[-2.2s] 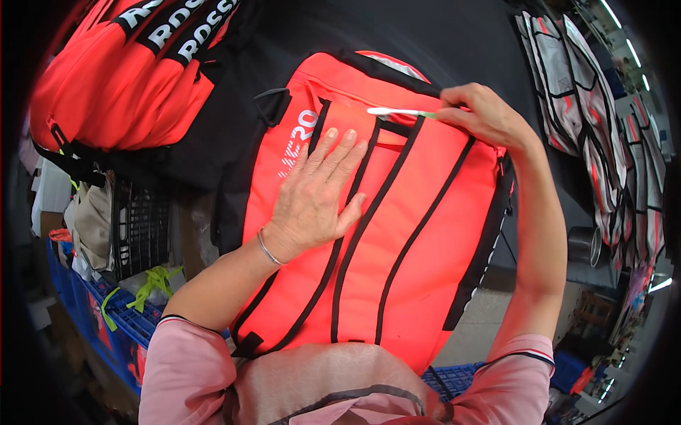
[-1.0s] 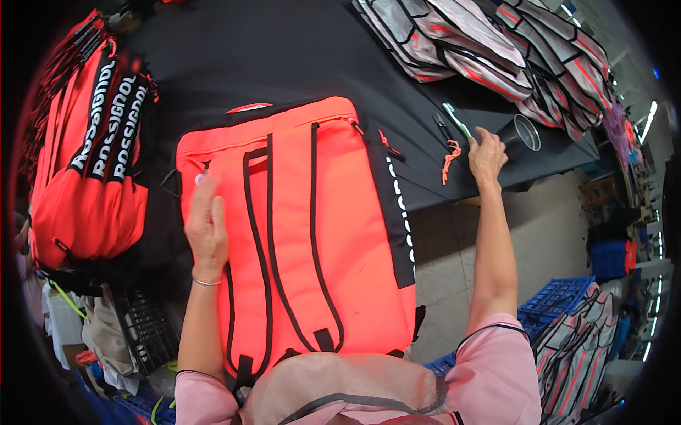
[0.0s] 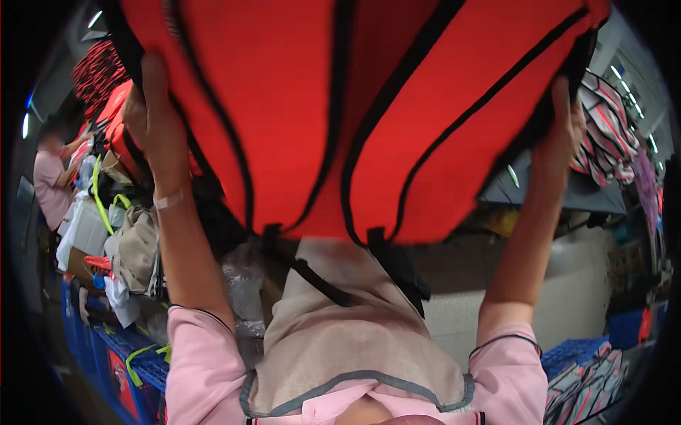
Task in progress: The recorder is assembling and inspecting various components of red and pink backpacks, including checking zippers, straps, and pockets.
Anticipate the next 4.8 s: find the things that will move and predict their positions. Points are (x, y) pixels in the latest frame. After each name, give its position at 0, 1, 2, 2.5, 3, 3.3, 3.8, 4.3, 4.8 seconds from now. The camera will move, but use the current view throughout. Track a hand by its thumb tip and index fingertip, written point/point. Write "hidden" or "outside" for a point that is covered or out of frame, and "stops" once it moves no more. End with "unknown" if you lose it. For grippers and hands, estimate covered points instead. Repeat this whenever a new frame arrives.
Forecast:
red backpack with black trim: (351, 96) (372, 177) (365, 205) (301, 47) (188, 68) (196, 83) (187, 80) (173, 73) (173, 73)
pale pink inside-out backpack: (503, 65) (503, 65) (503, 65) (503, 65) (503, 65) (503, 65) (503, 65) (500, 65) (482, 42)
left hand: (164, 65)/(178, 58) (263, 84)/(264, 94) (297, 259)/(291, 248) (142, 101)/(140, 89) (115, 90)/(107, 99) (127, 108)/(116, 111) (118, 139)/(119, 128) (219, 177)/(225, 162) (304, 166)/(311, 163)
right hand: (550, 73)/(539, 66) (497, 123)/(493, 120) (446, 203)/(455, 183) (440, 0)/outside (229, 29)/(235, 25) (227, 62)/(236, 52) (325, 46)/(330, 46) (493, 79)/(510, 77) (471, 31)/(478, 30)

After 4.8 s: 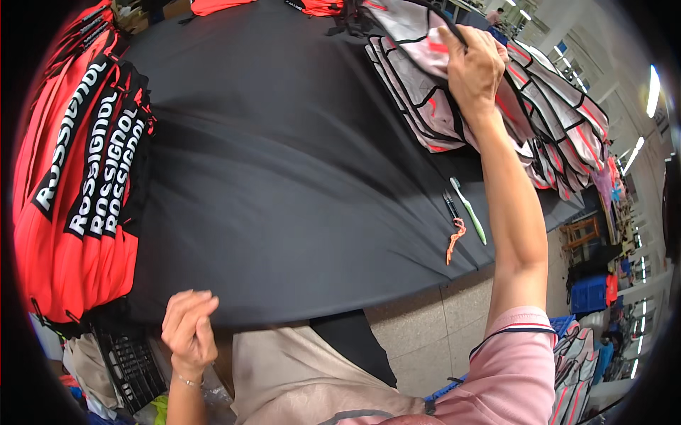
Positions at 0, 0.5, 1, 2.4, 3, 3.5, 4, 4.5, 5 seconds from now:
pale pink inside-out backpack: (447, 48) (309, 143) (299, 151) (280, 161) (322, 177) (304, 207) (312, 215) (298, 249) (301, 280)
black thread snips with orange cord: (451, 207) (446, 205) (442, 203) (282, 235) (267, 267) (332, 303) (239, 301) (384, 179) (286, 367)
left hand: (202, 314)/(209, 302) (175, 233)/(167, 207) (243, 258)/(233, 236) (233, 265)/(262, 251) (261, 267)/(261, 253) (204, 267)/(167, 237) (194, 222)/(153, 193) (179, 282)/(157, 255) (162, 315)/(199, 299)
right hand: (437, 35)/(449, 33) (432, 206)/(432, 192) (443, 207)/(449, 199) (258, 256)/(266, 224) (298, 269)/(294, 252) (327, 323)/(338, 302) (254, 319)/(264, 282) (370, 199)/(368, 190) (272, 369)/(267, 353)

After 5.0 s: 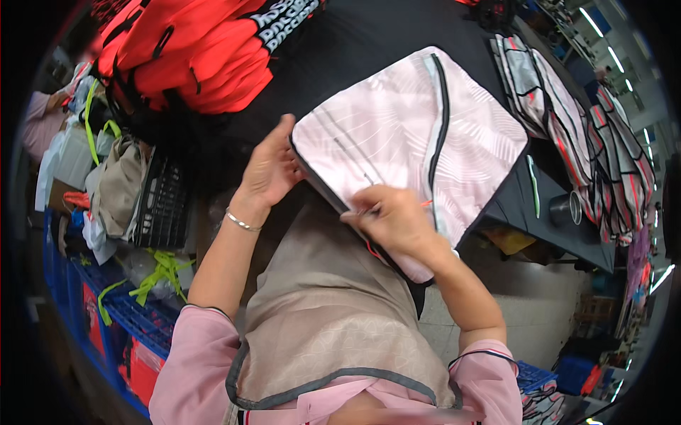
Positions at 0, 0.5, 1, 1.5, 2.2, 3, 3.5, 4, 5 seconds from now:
pale pink inside-out backpack: (410, 154) (413, 166) (410, 167) (407, 171) (407, 171) (408, 169) (407, 172) (406, 176) (403, 182)
black thread snips with orange cord: (369, 211) (399, 163) (377, 179) (383, 179) (393, 159) (397, 207) (399, 205) (407, 189) (419, 232)
left hand: (288, 116)/(315, 133) (338, 172)/(346, 161) (344, 183)/(354, 170) (346, 184)/(352, 168) (337, 181)/(343, 168) (361, 199)/(368, 193) (360, 199)/(370, 196) (374, 228)/(373, 216) (382, 225)/(389, 225)
right hand: (355, 209)/(357, 194) (398, 170)/(402, 160) (383, 188)/(391, 175) (393, 188)/(398, 175) (396, 167)/(401, 163) (398, 217)/(408, 203) (398, 214)/(408, 203) (409, 197)/(412, 191) (418, 242)/(431, 231)

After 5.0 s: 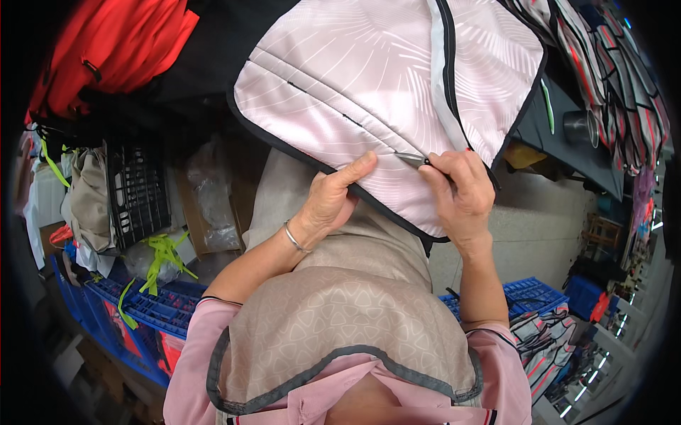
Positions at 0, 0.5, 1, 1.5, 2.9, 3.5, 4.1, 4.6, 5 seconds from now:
pale pink inside-out backpack: (388, 96) (379, 101) (383, 105) stops
black thread snips with orange cord: (418, 159) (437, 135) (439, 193) (442, 188) (448, 185) (444, 183) (443, 179) (451, 182) (445, 184)
left hand: (369, 155)/(379, 152) (371, 170)/(367, 151) (389, 185)/(391, 181) (388, 180)/(392, 183) stops
right hand: (420, 172)/(435, 157) (440, 145)/(443, 139) (434, 204)/(452, 186) (443, 198)/(457, 186) (449, 197)/(463, 184) (447, 193)/(455, 178) (444, 189)/(455, 174) (455, 193)/(467, 177) (448, 193)/(459, 180)

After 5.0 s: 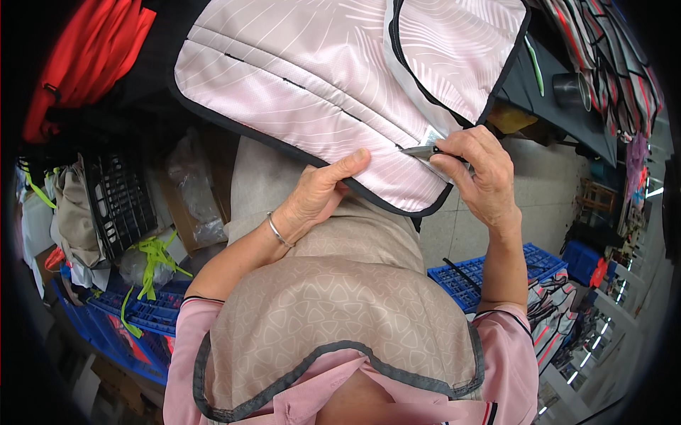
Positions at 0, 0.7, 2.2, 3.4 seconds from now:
pale pink inside-out backpack: (351, 79) (351, 80) (350, 76) (325, 55)
black thread snips with orange cord: (429, 152) (431, 155) (466, 118) (512, 63)
left hand: (363, 151)/(371, 156) (364, 150)/(373, 152) (368, 149)/(372, 148) (275, 180)/(261, 155)
right hand: (433, 161)/(444, 146) (431, 168)/(445, 155) (445, 120)/(463, 109) (507, 64)/(508, 59)

